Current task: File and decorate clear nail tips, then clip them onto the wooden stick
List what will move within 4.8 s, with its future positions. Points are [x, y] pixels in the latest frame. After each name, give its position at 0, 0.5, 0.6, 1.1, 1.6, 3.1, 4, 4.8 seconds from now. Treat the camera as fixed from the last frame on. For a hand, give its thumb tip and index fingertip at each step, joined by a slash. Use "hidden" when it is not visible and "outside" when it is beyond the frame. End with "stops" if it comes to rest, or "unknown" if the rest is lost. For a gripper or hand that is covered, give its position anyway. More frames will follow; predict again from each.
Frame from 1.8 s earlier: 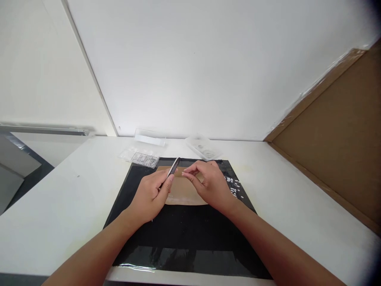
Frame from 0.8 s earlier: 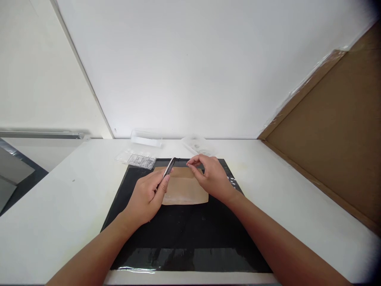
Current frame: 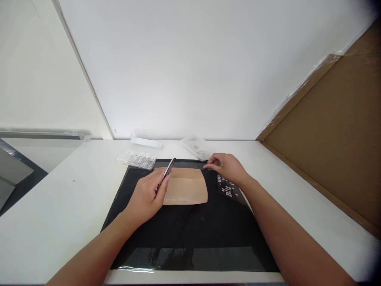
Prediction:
clear plastic box of nail tips: [197, 149] [197, 149] [197, 149] [197, 149] [197, 149] [201, 148] [207, 148] [204, 150]
left hand: [168, 179]/[175, 173] [169, 180]/[175, 175] [169, 180]/[175, 177] [170, 180]/[175, 178] [170, 181]/[175, 180] [170, 180]/[174, 183] [171, 181]/[175, 183] [171, 181]/[173, 186]
right hand: [205, 165]/[210, 166] [206, 167]/[211, 168] [207, 167]/[211, 168] [212, 156]/[216, 160] [214, 155]/[214, 158] [209, 159]/[202, 154] [210, 157]/[211, 157] [214, 151]/[212, 153]

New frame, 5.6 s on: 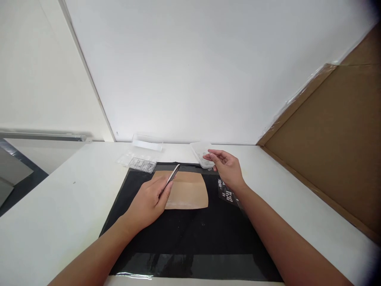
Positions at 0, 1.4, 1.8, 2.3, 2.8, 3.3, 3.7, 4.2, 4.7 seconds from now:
black and white nail file: [170, 179] [174, 181] [174, 182] [176, 182] [176, 184] [175, 183] stops
clear nail tip: [204, 155] [182, 174] [181, 177] [184, 172] [185, 171] [180, 179] [180, 179] [183, 183] [181, 184]
left hand: [172, 185]/[173, 189] [177, 187]/[169, 203] [177, 187]/[171, 202] [177, 188]/[172, 204] [178, 188]/[174, 204] [177, 187]/[171, 205] stops
right hand: [210, 153]/[208, 151] [185, 174]/[184, 177] [184, 177]/[184, 180] [187, 174]/[188, 179] [187, 173]/[189, 178] [184, 178]/[185, 183] [184, 179]/[185, 184] [185, 186]/[185, 184] [183, 186]/[184, 184]

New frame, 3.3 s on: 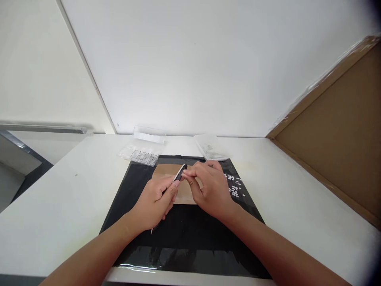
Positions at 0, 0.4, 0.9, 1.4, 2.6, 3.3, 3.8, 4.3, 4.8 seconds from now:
clear nail tip: [182, 173] [182, 173] [186, 178] [184, 179] [185, 170] [188, 167] [185, 172] stops
right hand: [187, 172]/[188, 177] [187, 173]/[188, 179] [188, 181]/[188, 179] [186, 181]/[187, 179] [189, 170]/[191, 178] stops

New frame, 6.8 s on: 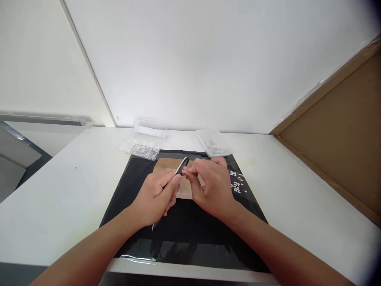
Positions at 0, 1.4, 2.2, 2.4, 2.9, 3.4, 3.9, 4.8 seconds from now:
clear nail tip: [183, 170] [187, 162] [192, 159] [186, 165] [185, 167] [183, 170] [184, 167] [188, 160]
left hand: [181, 175]/[173, 194] [184, 177]/[176, 197] [184, 176]/[192, 179] [183, 176]/[191, 179] [183, 178]/[178, 196] [182, 177]/[174, 197] [181, 176]/[174, 196] [178, 172]/[185, 179]
right hand: [187, 166]/[192, 175] [190, 163]/[192, 172] [195, 159]/[196, 166] [193, 163]/[192, 169] [192, 163]/[195, 173] [190, 164]/[194, 173] [190, 165]/[193, 173] [191, 162]/[191, 162]

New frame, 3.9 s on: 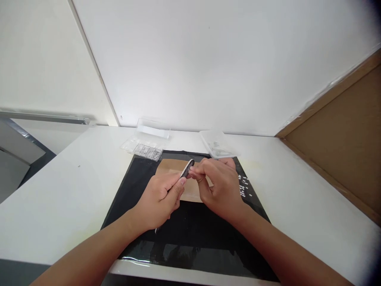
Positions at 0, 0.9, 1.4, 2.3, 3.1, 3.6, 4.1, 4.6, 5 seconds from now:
clear nail tip: [189, 169] [193, 162] [191, 166] [186, 174] [189, 169] [191, 168] [192, 165] [189, 169] [189, 168]
left hand: [187, 178]/[179, 198] [183, 175]/[190, 181] [183, 175]/[187, 182] [184, 175]/[183, 187] [185, 177]/[192, 182] [186, 180]/[195, 178] [186, 179]/[188, 192] [185, 178]/[180, 195] [185, 177]/[178, 195]
right hand: [195, 167]/[198, 176] [196, 164]/[196, 164] [194, 168]/[196, 169] [188, 178]/[190, 177] [191, 170]/[200, 168] [194, 168]/[209, 177] [195, 170]/[214, 180] [193, 171]/[216, 183] [193, 171]/[215, 184]

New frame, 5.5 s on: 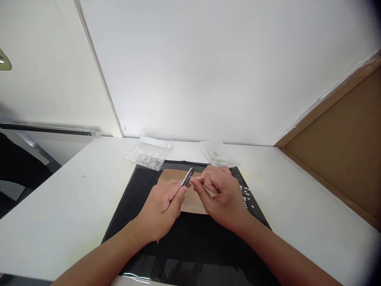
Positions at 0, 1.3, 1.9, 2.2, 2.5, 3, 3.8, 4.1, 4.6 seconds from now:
clear nail tip: [190, 180] [189, 182] [189, 183] [189, 183] [188, 185] [187, 186] [186, 187] [189, 183] [190, 182]
left hand: [186, 190]/[179, 209] [186, 191]/[188, 202] [186, 191]/[190, 203] [186, 191]/[189, 204] [186, 190]/[191, 199] [186, 191]/[189, 203] [185, 190]/[185, 206] [185, 192]/[180, 209] [185, 191]/[180, 208]

